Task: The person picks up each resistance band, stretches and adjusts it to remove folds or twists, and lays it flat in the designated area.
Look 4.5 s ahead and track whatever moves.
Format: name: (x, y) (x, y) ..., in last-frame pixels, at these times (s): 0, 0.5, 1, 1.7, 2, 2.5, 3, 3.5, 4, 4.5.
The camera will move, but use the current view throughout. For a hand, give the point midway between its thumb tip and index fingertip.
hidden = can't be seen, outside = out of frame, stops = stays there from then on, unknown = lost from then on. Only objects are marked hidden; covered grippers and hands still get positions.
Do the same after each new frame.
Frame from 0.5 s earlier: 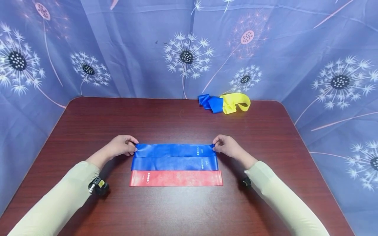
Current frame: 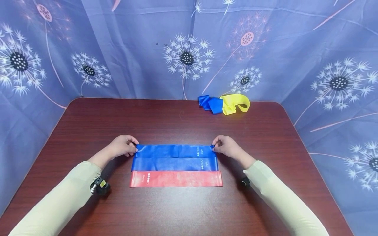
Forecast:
left hand: (140, 149) (140, 148) (139, 145) (141, 138) (143, 134) (148, 123) (155, 120) (157, 117) (160, 118) (162, 120)
right hand: (215, 148) (215, 148) (218, 145) (220, 134) (222, 123) (222, 114) (223, 111) (224, 109) (221, 112) (216, 117)

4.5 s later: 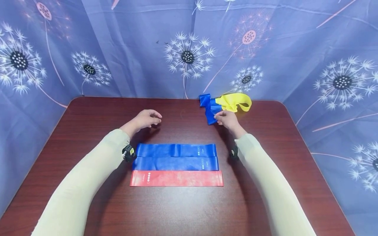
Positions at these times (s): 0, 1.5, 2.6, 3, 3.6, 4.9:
blue resistance band: (211, 109) (204, 114) (203, 127) (200, 133) (194, 127) (182, 125)
left hand: (163, 120) (186, 130) (192, 127) (189, 127) (177, 114) (161, 117)
right hand: (217, 117) (199, 129) (203, 127) (200, 127) (203, 135) (210, 125)

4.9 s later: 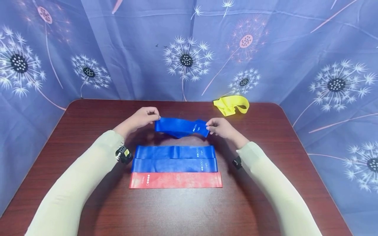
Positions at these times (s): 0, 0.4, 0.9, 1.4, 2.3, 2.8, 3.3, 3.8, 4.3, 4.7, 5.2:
blue resistance band: (181, 127) (181, 132) (182, 129) (183, 124) (180, 130) (179, 126) (176, 133) (178, 137) stops
left hand: (161, 119) (162, 129) (160, 126) (155, 121) (151, 124) (149, 122) (145, 127) (148, 131) (149, 133) (145, 134) (143, 138)
right hand: (208, 127) (206, 127) (213, 121) (217, 118) (214, 127) (214, 123) (211, 129) (211, 133) (212, 134) (214, 133) (217, 133)

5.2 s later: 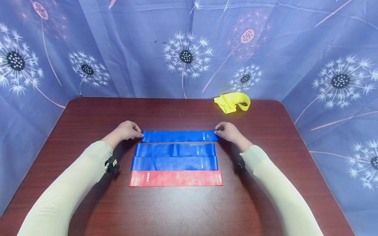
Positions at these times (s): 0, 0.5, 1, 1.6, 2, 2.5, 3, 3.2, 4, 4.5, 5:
left hand: (143, 136) (143, 136) (144, 133) (139, 134) (139, 135) (139, 134) (140, 135) (140, 136) (140, 136) (138, 133) (139, 129)

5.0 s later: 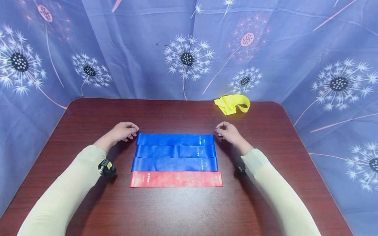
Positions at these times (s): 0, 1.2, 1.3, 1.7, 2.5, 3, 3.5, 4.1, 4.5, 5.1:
yellow resistance band: (232, 103) (232, 103) (232, 103) (232, 103) (230, 103) (226, 106) (218, 111) (201, 117) (197, 119) (193, 120)
left hand: (140, 130) (146, 120) (147, 120) (150, 121) (153, 121) (156, 118) (168, 117) (187, 113) (189, 118) (184, 118)
right hand: (218, 130) (242, 111) (244, 110) (247, 109) (244, 107) (234, 104) (222, 107) (208, 110) (202, 112) (198, 114)

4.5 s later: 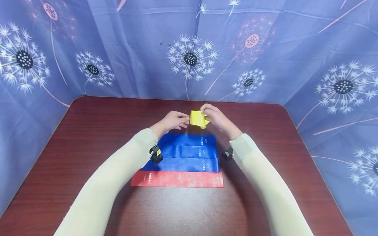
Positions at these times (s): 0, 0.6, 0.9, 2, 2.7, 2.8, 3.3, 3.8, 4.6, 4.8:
yellow resistance band: (199, 119) (195, 121) (191, 124) (189, 127) (186, 121) (185, 121) (184, 116) (185, 119) stops
left hand: (191, 118) (186, 118) (181, 117) (176, 115) (162, 110) (160, 110) (154, 112) (152, 117) stops
right hand: (204, 113) (200, 114) (199, 116) (208, 112) (217, 112) (218, 112) (222, 114) (223, 121) stops

